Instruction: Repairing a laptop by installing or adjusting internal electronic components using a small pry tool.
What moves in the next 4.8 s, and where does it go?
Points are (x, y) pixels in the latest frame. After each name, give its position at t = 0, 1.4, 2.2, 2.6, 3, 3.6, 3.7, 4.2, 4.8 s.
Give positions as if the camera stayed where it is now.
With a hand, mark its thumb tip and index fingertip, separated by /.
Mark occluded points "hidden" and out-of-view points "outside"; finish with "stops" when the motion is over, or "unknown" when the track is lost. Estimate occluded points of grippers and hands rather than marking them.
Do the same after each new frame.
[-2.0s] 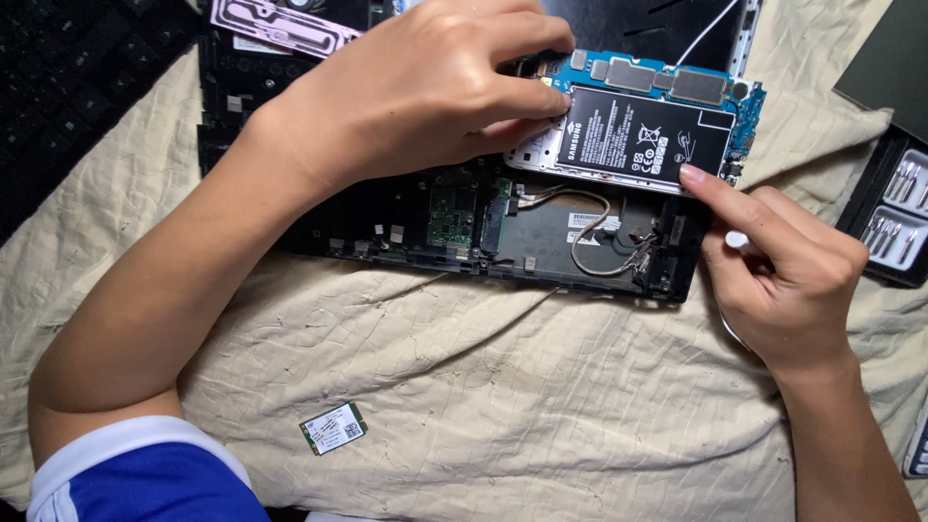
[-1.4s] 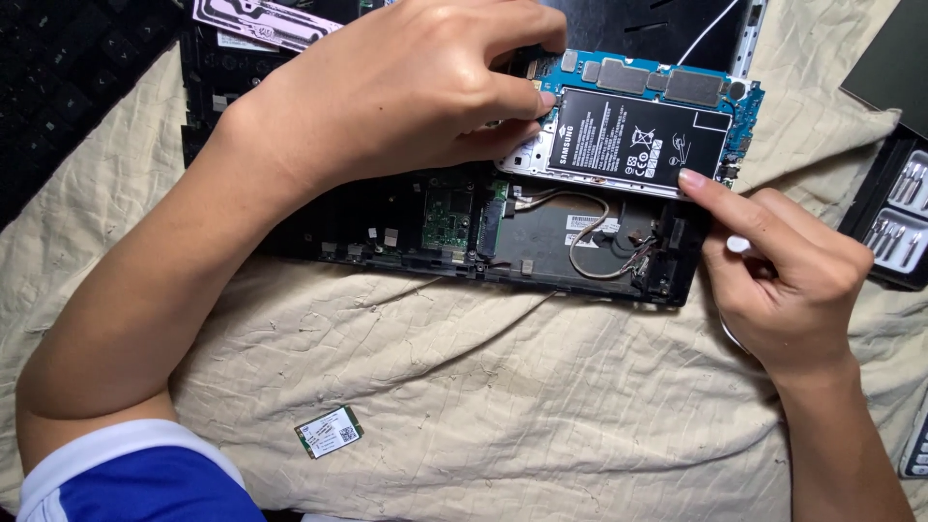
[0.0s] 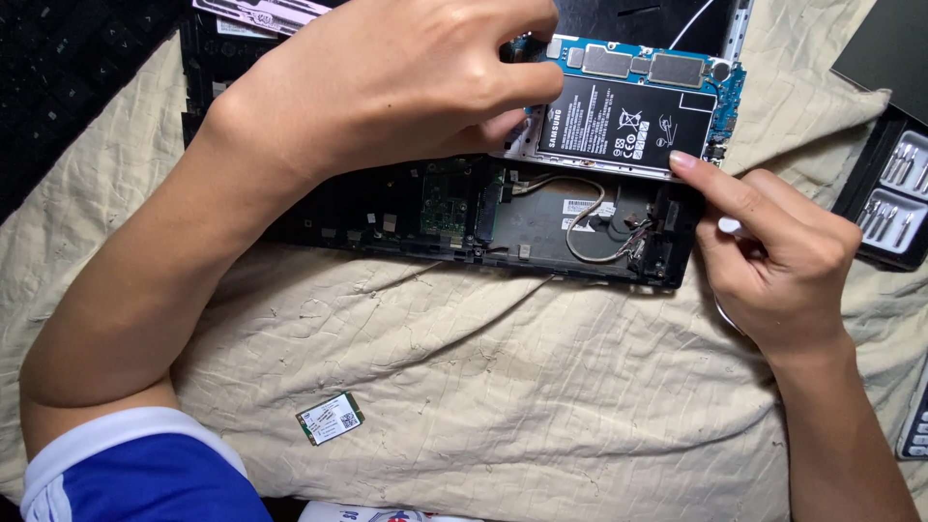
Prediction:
left hand: (511, 91)/(506, 83) (538, 112)/(529, 80) (500, 109)/(514, 27) (510, 124)/(509, 16) (505, 121)/(508, 22) (514, 122)/(511, 26) (514, 123)/(510, 25) (518, 127)/(535, 25) (526, 140)/(517, 83)

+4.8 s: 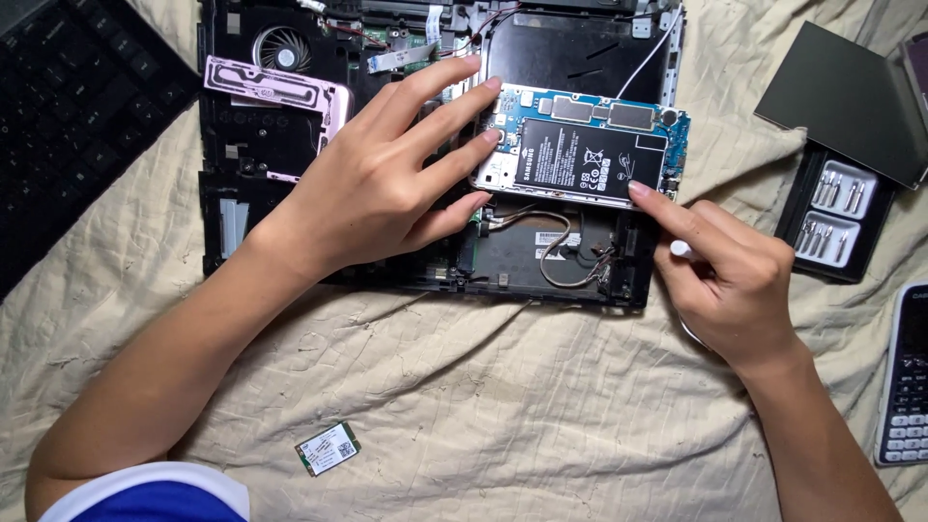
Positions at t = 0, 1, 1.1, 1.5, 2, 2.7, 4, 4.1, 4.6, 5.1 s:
left hand: (498, 186)/(486, 141) (480, 175)/(503, 126) (479, 179)/(502, 134) (486, 179)/(502, 130) (486, 181)/(480, 154) (486, 177)/(482, 144) (492, 187)/(459, 169) (488, 190)/(460, 167) (489, 198)/(511, 102) (491, 195)/(513, 106)

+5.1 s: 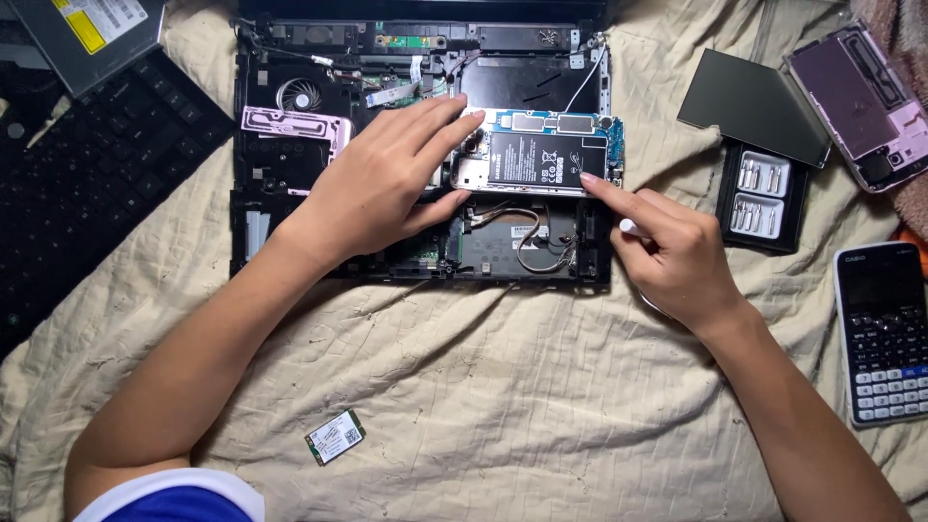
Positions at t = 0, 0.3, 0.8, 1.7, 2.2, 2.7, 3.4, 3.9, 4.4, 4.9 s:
opened Samsung smartphone with blue circuit board and black battery: (536, 154) (537, 150) (538, 149) (545, 150) (549, 146) (544, 138) (538, 153) (541, 181) (554, 184) (540, 159)
small white screwdriver / pry tool: (632, 228) (634, 227) (633, 229) (642, 227) (658, 217) (656, 216) (650, 215) (644, 218) (657, 216) (660, 207)
left hand: (470, 190)/(480, 116) (468, 189)/(480, 114) (465, 190)/(483, 117) (478, 201)/(477, 126) (470, 187)/(461, 106) (451, 146)/(460, 96) (431, 145)/(474, 127) (488, 153)/(492, 148) (464, 174)/(486, 161) (476, 167)/(466, 210)
right hand: (621, 224)/(591, 181) (619, 223)/(591, 179) (621, 221)/(592, 179) (624, 210)/(609, 161) (636, 207)/(642, 137) (640, 209)/(636, 136) (639, 209)/(627, 139) (646, 216)/(617, 148) (628, 214)/(632, 152) (633, 217)/(627, 209)

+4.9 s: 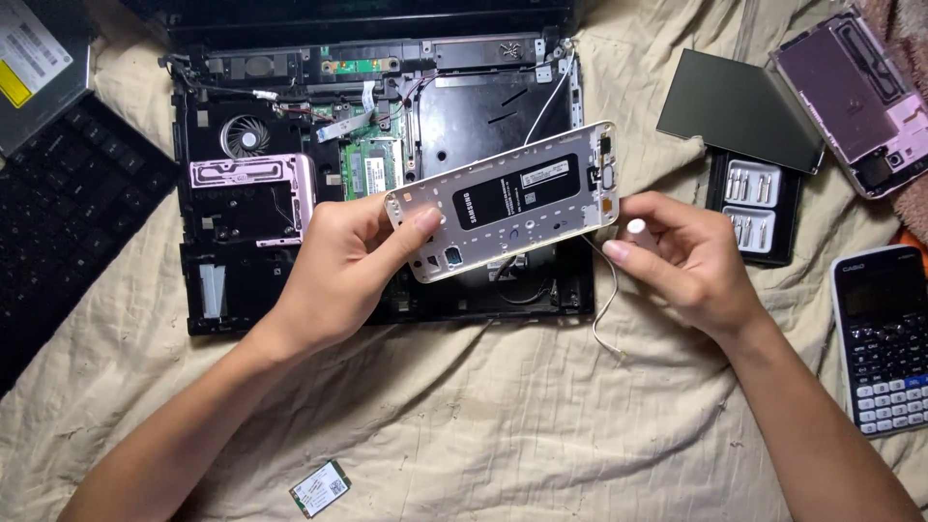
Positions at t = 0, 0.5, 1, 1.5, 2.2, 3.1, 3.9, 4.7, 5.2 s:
opened Samsung smartphone with blue circuit board and black battery: (505, 202) (532, 249) (528, 240) (533, 239) (519, 230) (521, 229) (527, 255) (536, 256) (523, 252)
small white screwdriver / pry tool: (641, 236) (681, 236) (656, 232) (663, 230) (651, 231) (646, 227) (658, 286) (682, 291) (670, 301)
left hand: (434, 217)/(429, 259) (457, 249)/(407, 283) (455, 240)/(458, 261) (460, 243)/(473, 259) (448, 223)/(440, 265) (450, 228)/(457, 253) (408, 217)/(461, 204) (428, 228)/(455, 213) (410, 215)/(436, 191)
right hand: (613, 248)/(606, 238) (638, 242)/(635, 246) (612, 235)/(645, 255) (617, 234)/(652, 257) (606, 240)/(621, 249) (614, 233)/(614, 225) (641, 269)/(627, 266) (657, 249)/(638, 262) (646, 257)/(625, 269)

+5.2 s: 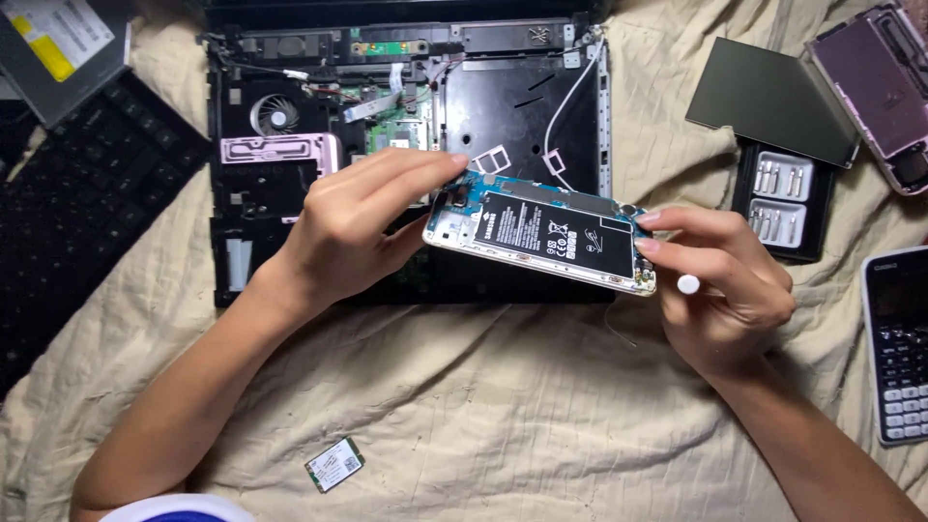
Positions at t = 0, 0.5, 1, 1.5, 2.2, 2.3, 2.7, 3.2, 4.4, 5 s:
opened Samsung smartphone with blue circuit board and black battery: (541, 233) (551, 214) (560, 209) (469, 116) (471, 109) (473, 112) (474, 117) (476, 119) (484, 122) (486, 120)
small white screwdriver / pry tool: (689, 287) (687, 300) (757, 298) (661, 127) (632, 119) (631, 118) (629, 120) (627, 119) (633, 121) (636, 118)
left hand: (430, 193)/(457, 168) (439, 228)/(451, 149) (405, 232)/(394, 195) (360, 143)/(354, 147) (377, 138)/(378, 116) (379, 138)/(380, 117) (382, 141)/(383, 119) (386, 145)/(385, 122) (392, 152)/(394, 119) (394, 155)/(395, 123)
right hand: (665, 243)/(644, 254) (667, 247)/(651, 250) (710, 253)/(705, 234) (584, 98)/(595, 91) (578, 128)/(587, 104) (575, 131)/(584, 101) (574, 139)/(584, 110) (574, 139)/(579, 106) (574, 135)/(582, 97) (580, 127)/(579, 104)

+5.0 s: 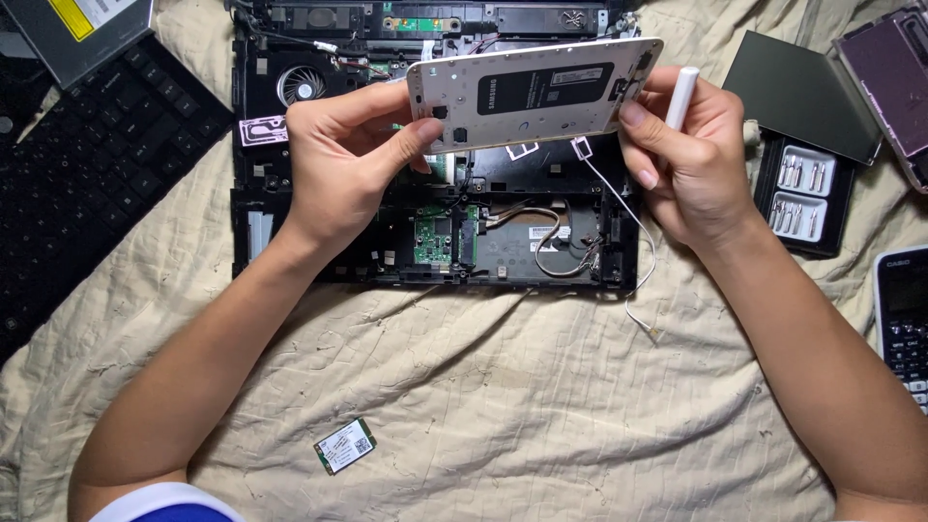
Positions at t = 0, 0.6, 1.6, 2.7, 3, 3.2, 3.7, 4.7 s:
opened Samsung smartphone with blue circuit board and black battery: (531, 96) (515, 140) (492, 133) (488, 130) (489, 132) (490, 134) (487, 136) (486, 151)
small white screwdriver / pry tool: (680, 101) (681, 139) (641, 162) (635, 175) (639, 185) (645, 191) (636, 209) (624, 176)
left hand: (439, 126)/(441, 94) (435, 118)/(424, 116) (397, 102)/(393, 134) (384, 109)/(384, 150) (384, 112)/(385, 153) (389, 114)/(385, 154) (383, 106)/(381, 152) (400, 106)/(384, 146)
right hand: (621, 109)/(621, 86) (614, 138)/(620, 135) (573, 150)/(591, 141) (604, 136)/(599, 115) (604, 135)/(600, 146) (611, 144)/(603, 153) (595, 152)/(597, 168) (620, 157)/(585, 132)

